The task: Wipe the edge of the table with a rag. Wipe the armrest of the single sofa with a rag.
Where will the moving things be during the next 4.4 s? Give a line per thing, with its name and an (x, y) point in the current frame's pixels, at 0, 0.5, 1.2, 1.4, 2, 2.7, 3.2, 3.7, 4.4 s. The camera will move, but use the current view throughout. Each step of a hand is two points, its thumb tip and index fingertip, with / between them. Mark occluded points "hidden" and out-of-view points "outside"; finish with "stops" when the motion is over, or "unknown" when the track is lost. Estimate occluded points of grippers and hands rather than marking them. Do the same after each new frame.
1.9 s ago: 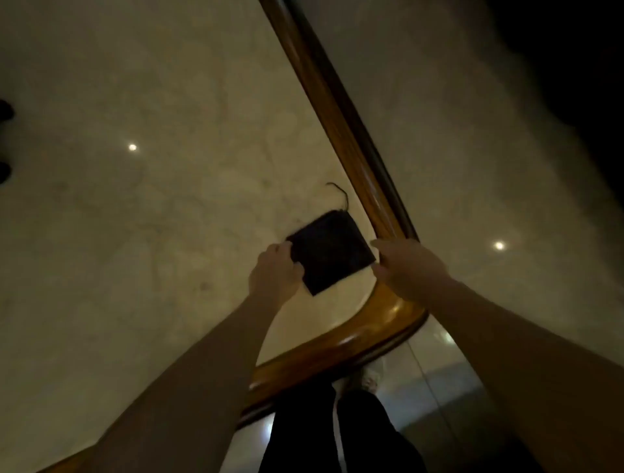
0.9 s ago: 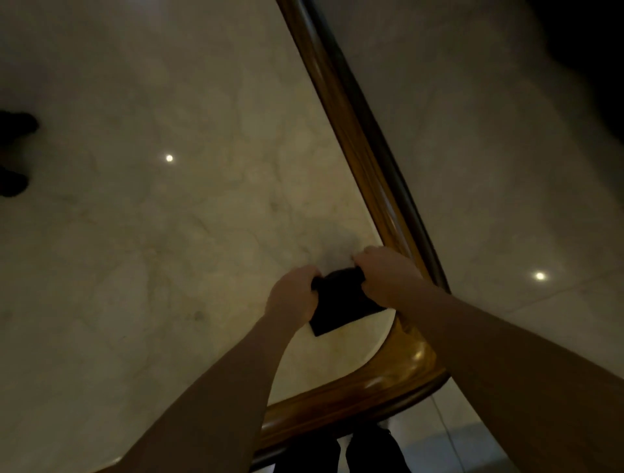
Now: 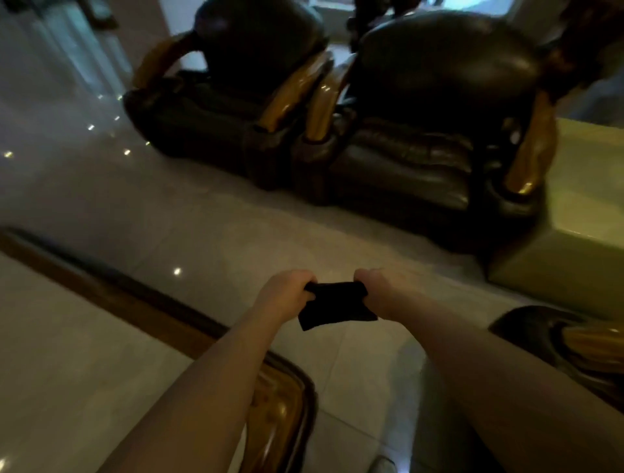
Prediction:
dark folded rag: (337, 303) (513, 236) (525, 176) (529, 171) (558, 145) (544, 130) (540, 132) (535, 129) (537, 121)
left hand: (313, 292)/(315, 286) (496, 218)/(499, 214) (512, 159)/(517, 156) (517, 156)/(522, 153) (545, 133)/(547, 134) (532, 124)/(533, 125) (530, 120)/(530, 118) (533, 130)/(528, 122) (535, 120)/(528, 113)
right hand: (364, 295)/(358, 291) (541, 235)/(537, 233) (556, 180)/(552, 175) (558, 174)/(553, 170) (576, 151)/(572, 149) (557, 132)/(554, 131) (552, 128)/(551, 126) (539, 130)/(544, 128) (539, 122)/(545, 119)

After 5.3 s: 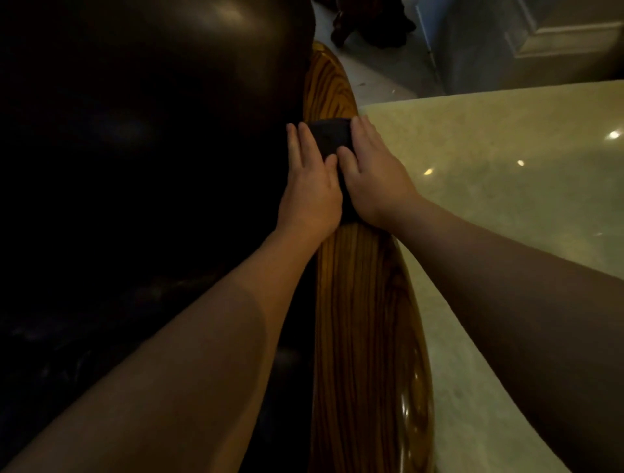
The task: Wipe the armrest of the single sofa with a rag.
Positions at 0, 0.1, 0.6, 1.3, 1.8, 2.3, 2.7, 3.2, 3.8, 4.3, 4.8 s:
dark folded rag: (336, 161) (334, 157) (343, 194) (359, 411) (363, 468) (368, 465) outside hidden hidden hidden hidden
left hand: (334, 149)/(298, 118) (331, 146)/(295, 115) (339, 194)/(304, 159) (355, 436)/(316, 375) (351, 467)/(314, 387) (336, 427)/(336, 384) outside/(324, 467) unknown
right hand: (342, 145)/(355, 114) (341, 142)/(356, 110) (350, 180)/(366, 141) (372, 414)/(391, 359) (374, 457)/(410, 386) (380, 437)/(397, 374) outside/(403, 452) unknown

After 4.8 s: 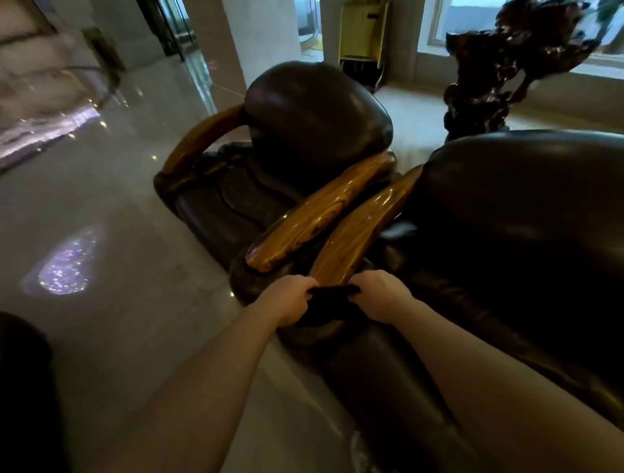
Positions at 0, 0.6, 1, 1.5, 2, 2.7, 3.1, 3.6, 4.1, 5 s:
dark folded rag: (331, 303) (318, 263) (306, 255) (322, 253) (341, 244) (346, 239) (347, 238) (351, 232) (371, 211) (392, 195)
left hand: (311, 298)/(325, 293) (304, 251)/(313, 249) (296, 235)/(303, 236) (317, 237)/(324, 235) (338, 226)/(342, 221) (343, 229)/(345, 222) (345, 232)/(342, 220) (349, 228)/(349, 216) (370, 205)/(368, 194) (391, 190)/(388, 181)
right hand: (350, 294)/(350, 296) (333, 263)/(331, 264) (320, 259)/(319, 260) (332, 257)/(329, 257) (356, 238)/(359, 237) (354, 238)/(367, 234) (353, 238)/(369, 236) (356, 233)/(374, 232) (373, 208)/(391, 209) (395, 192)/(412, 193)

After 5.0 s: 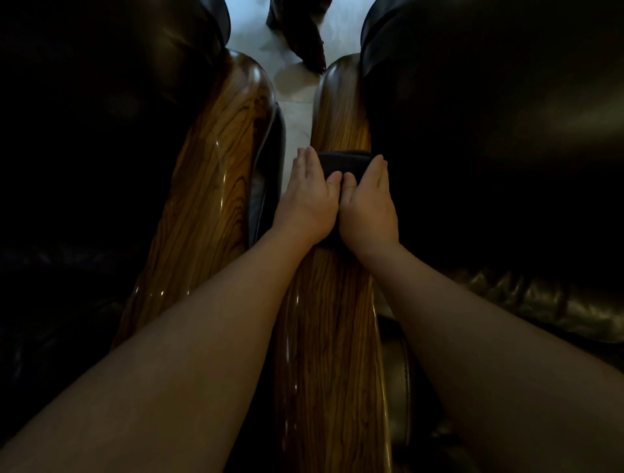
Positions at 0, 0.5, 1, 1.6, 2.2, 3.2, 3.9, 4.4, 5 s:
dark folded rag: (341, 180) (338, 271) (336, 359) (332, 397) (337, 382) outside hidden outside outside
left hand: (335, 170)/(306, 145) (330, 262)/(298, 223) (327, 358)/(291, 314) (294, 359)/(237, 325) (313, 350)/(272, 311) outside unknown
right hand: (349, 173)/(382, 154) (344, 269)/(379, 237) (345, 360)/(379, 318) (365, 368)/(409, 324) (359, 348)/(370, 318) outside unknown

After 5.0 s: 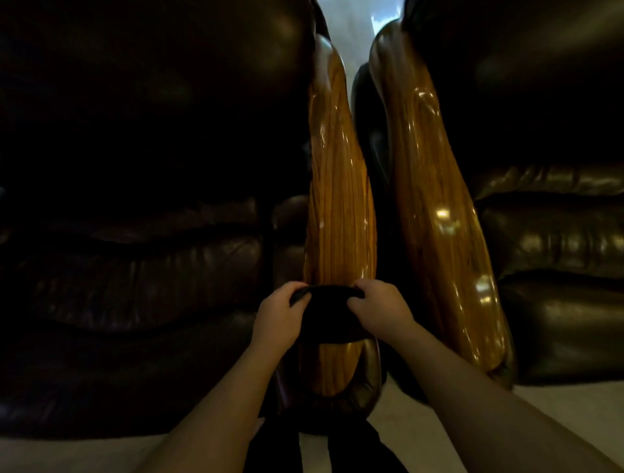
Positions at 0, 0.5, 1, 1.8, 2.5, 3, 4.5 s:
dark folded rag: (331, 314) (334, 294) (333, 286) (334, 272) (337, 205) (334, 149) (338, 193)
left hand: (308, 293)/(312, 285) (312, 270)/(308, 260) (324, 276)/(304, 253) (327, 268)/(307, 243) (330, 199)/(310, 175) (327, 146)/(306, 125) (329, 189)/(309, 167)
right hand: (349, 297)/(345, 297) (357, 274)/(361, 260) (341, 283)/(362, 261) (341, 273)/(365, 252) (344, 200)/(366, 179) (337, 147)/(353, 124) (342, 193)/(363, 171)

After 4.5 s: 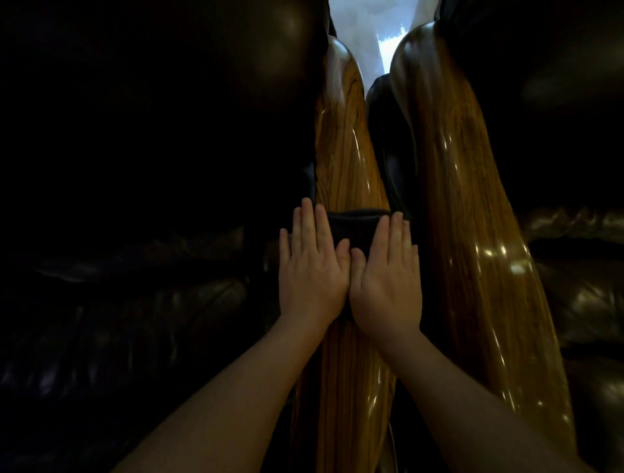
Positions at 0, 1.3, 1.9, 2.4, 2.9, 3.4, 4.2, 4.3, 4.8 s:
dark folded rag: (352, 247) (346, 367) (351, 414) outside hidden hidden hidden outside outside
left hand: (340, 242)/(313, 208) (336, 330)/(311, 270) (321, 401)/(330, 378) outside/(101, 444) unknown
right hand: (359, 249)/(387, 219) (363, 340)/(386, 286) (383, 393)/(382, 392) outside unknown

